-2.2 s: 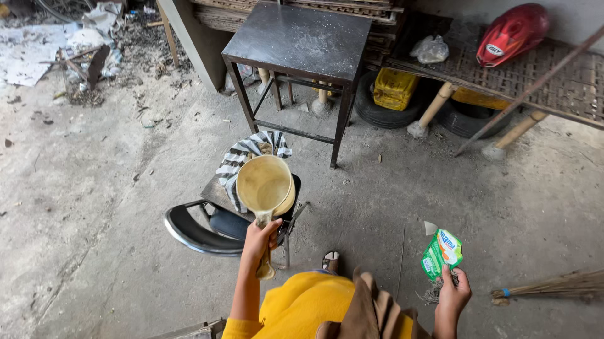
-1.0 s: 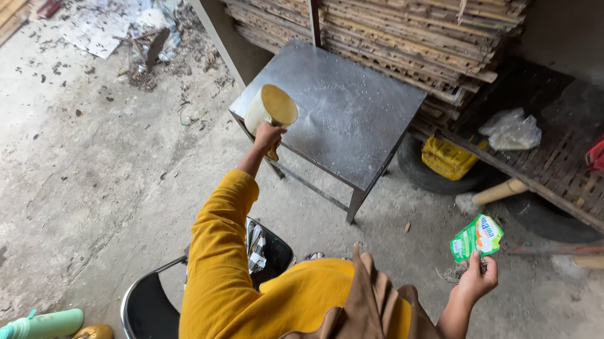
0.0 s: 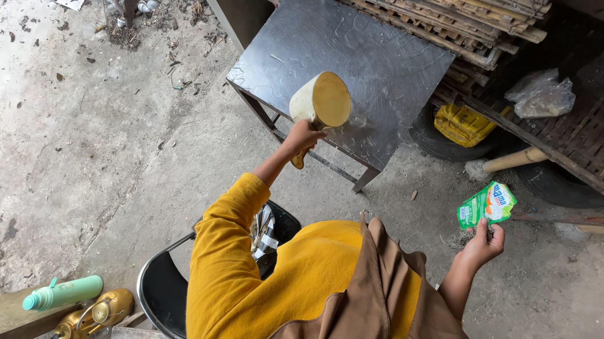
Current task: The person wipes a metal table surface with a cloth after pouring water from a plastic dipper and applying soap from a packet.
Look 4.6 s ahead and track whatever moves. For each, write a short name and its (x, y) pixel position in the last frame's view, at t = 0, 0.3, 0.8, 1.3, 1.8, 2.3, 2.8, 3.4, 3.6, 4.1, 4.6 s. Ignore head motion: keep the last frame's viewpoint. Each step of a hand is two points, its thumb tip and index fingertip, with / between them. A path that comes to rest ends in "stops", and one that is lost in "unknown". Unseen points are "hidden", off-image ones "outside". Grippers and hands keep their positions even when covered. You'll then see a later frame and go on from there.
yellowish plastic dipper: (319, 105) (316, 100) (310, 90) (314, 87) (334, 101) stops
green dish soap packet: (486, 205) (477, 204) (450, 190) (410, 140) (394, 103) (420, 102) (425, 94) (424, 94) (423, 92) (421, 88) (424, 85)
grey scouring cloth: (466, 237) (460, 237) (438, 224) (427, 170) (405, 148) (435, 139) (460, 88) (459, 86) (459, 85) (460, 83) (465, 83)
left hand: (325, 134)/(317, 140) (322, 120)/(313, 128) (319, 111)/(311, 117) (319, 109)/(307, 110) (377, 130)/(379, 125) (412, 125)/(404, 124) (415, 106)/(412, 106) (410, 99)/(412, 94) (410, 97)/(411, 92) (403, 93)/(409, 88) (400, 90)/(409, 85)
right hand: (485, 219)/(485, 221) (478, 217)/(477, 219) (451, 203)/(452, 204) (421, 154)/(422, 154) (409, 116)/(408, 111) (420, 111)/(420, 106) (428, 94)/(427, 89) (427, 93)/(424, 92) (427, 92)/(426, 90) (427, 88)/(424, 86) (430, 87)/(427, 86)

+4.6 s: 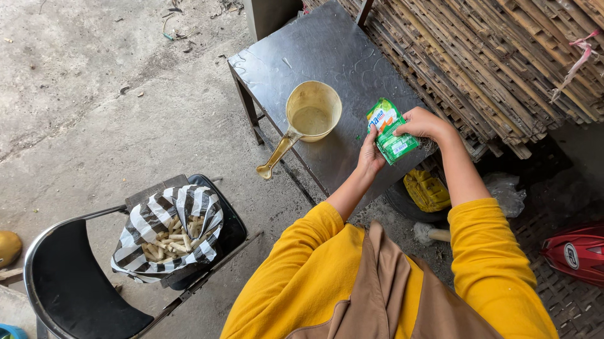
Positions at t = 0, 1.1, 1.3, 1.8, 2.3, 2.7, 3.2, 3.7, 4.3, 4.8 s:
yellowish plastic dipper: (311, 116) (311, 116) (311, 116) (311, 116) (311, 116) (311, 116) (311, 116) (312, 102) (310, 99) (308, 98)
green dish soap packet: (392, 131) (436, 148) (460, 174) (472, 183) (465, 168) (460, 157) stops
grey scouring cloth: (428, 144) (412, 174) (430, 193) (447, 199) (448, 173) (433, 189) (375, 140) (363, 109) (343, 130) (350, 138)
left hand: (371, 126)/(382, 125) (355, 177)/(352, 171) (347, 179)/(345, 174) (351, 185)/(354, 179) (351, 185)/(354, 180) (350, 183)/(353, 177) (325, 179)/(324, 172) (288, 139)/(277, 129) (298, 140)/(295, 142) (283, 131)/(276, 124)
right hand: (397, 134)/(396, 133) (430, 154)/(435, 149) (453, 179)/(458, 176) (466, 186)/(471, 186) (454, 164)/(464, 166) (449, 181)/(445, 182) (386, 126)/(384, 126) (348, 117)/(355, 102) (335, 140)/(335, 125) (348, 147)/(342, 138)

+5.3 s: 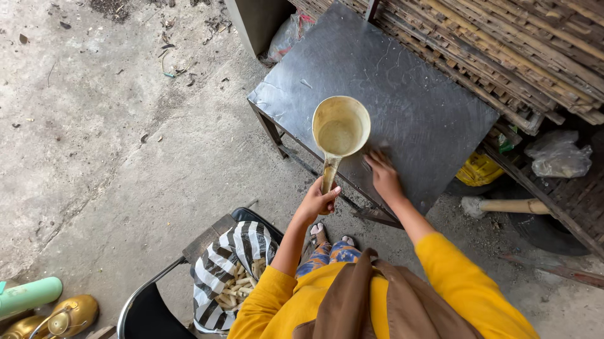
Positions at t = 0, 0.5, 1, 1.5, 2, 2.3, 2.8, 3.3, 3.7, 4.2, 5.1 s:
yellowish plastic dipper: (340, 133) (318, 119) (317, 106) (314, 105) (318, 105) (319, 107) (307, 85) (306, 56) (304, 46) (244, 7) (173, 15)
grey scouring cloth: (379, 153) (370, 125) (383, 86) (429, 133) (483, 112) (454, 137) (388, 48) (439, 81) (356, 35) (366, 15) (324, 51)
left hand: (340, 187)/(335, 185) (322, 173)/(319, 172) (327, 160)/(323, 161) (323, 158)/(318, 161) (323, 157)/(319, 160) (322, 156)/(320, 155) (297, 124)/(302, 132) (283, 82)/(284, 94) (277, 70)/(277, 82) (225, 38)/(226, 49) (173, 48)/(165, 53)
right hand: (375, 167)/(366, 157) (374, 138)/(361, 125) (382, 98)/(372, 88) (430, 144)/(421, 134) (477, 128)/(473, 110) (454, 146)/(449, 130) (382, 59)/(380, 40) (429, 79)/(439, 64) (350, 48)/(350, 34) (358, 26)/(360, 7) (322, 68)/(316, 51)

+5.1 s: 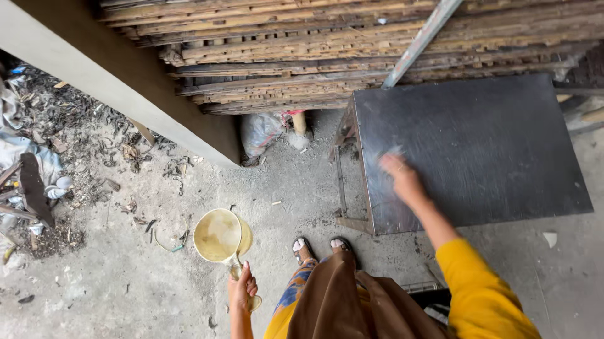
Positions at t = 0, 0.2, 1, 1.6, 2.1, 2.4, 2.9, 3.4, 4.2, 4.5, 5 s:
yellowish plastic dipper: (223, 241) (229, 239) (248, 222) (257, 220) (268, 224) (297, 211) (384, 187) (397, 179) (403, 178) stops
grey scouring cloth: (391, 157) (491, 150) (413, 182) (489, 221) (436, 217) (539, 210) (555, 190) (508, 190) (513, 199) (505, 193) (532, 213)
left hand: (246, 266)/(244, 277) (251, 266)/(249, 278) (267, 254)/(263, 263) (271, 255)/(266, 263) (281, 261)/(276, 269) (304, 255)/(299, 260) (381, 236)/(370, 238) (396, 226)/(387, 228) stops
right hand: (402, 172)/(385, 162) (475, 150)/(479, 132) (411, 196)/(403, 182) (476, 228)/(479, 209) (434, 230)/(432, 215) (520, 208)/(528, 194) (536, 193)/(535, 181) (493, 198)/(502, 185) (522, 192)/(524, 183) (500, 199)/(519, 189) (534, 198)/(539, 197)

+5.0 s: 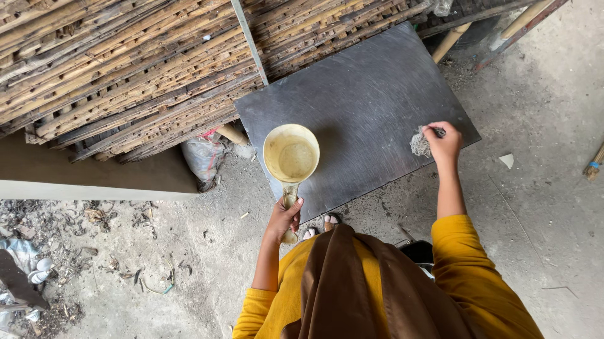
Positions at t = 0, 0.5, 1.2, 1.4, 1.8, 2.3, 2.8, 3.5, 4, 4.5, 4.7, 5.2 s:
grey scouring cloth: (425, 141) (402, 135) (406, 117) (419, 103) (422, 105) (355, 141) (430, 138) (435, 108) (440, 102) (342, 122) (418, 86) (341, 109)
left hand: (301, 199)/(297, 204) (303, 199)/(297, 205) (302, 199)/(297, 206) (303, 199)/(297, 206) (300, 199)/(295, 207) (301, 198)/(296, 205) (299, 199)/(295, 205) (300, 199)/(297, 205) (301, 194)/(283, 195) (307, 176)/(293, 189) (308, 173)/(294, 183) (308, 171)/(295, 178)
right hand: (420, 128)/(426, 124) (395, 146)/(394, 137) (405, 123)/(403, 120) (410, 110)/(412, 110) (416, 110)/(415, 111) (358, 145)/(355, 143) (431, 138)/(431, 134) (431, 109)/(431, 109) (433, 106)/(434, 98) (344, 123)/(342, 122) (411, 90)/(411, 89) (348, 109)/(346, 107)

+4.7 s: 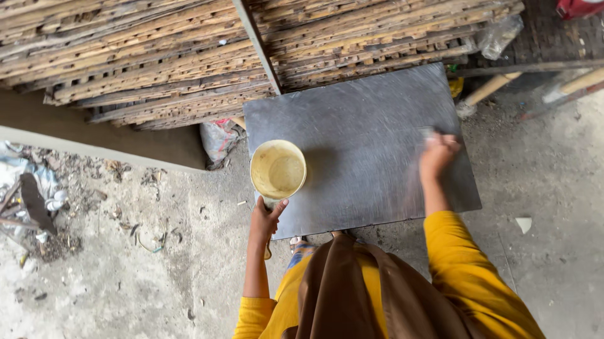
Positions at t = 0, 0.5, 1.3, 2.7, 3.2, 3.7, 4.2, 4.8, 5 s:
yellowish plastic dipper: (277, 175) (278, 176) (280, 176) (275, 174) (276, 175) (278, 172) (276, 178) (275, 188) (277, 193)
grey scouring cloth: (432, 136) (347, 137) (389, 95) (353, 88) (434, 72) (454, 190) (424, 99) (327, 146) (361, 97)
left hand: (287, 202)/(274, 206) (288, 200)/(277, 200) (291, 201)/(280, 202) (287, 200)/(277, 201) (287, 200)/(278, 202) (290, 197)/(280, 199) (289, 202)/(279, 202) (286, 214)/(276, 214) (287, 217)/(277, 214)
right hand: (424, 138)/(424, 137) (354, 139)/(353, 136) (383, 112)/(381, 107) (345, 87)/(351, 91) (436, 69)/(431, 57) (457, 191)/(448, 182) (430, 103)/(422, 93) (330, 148)/(321, 143) (360, 97)/(356, 90)

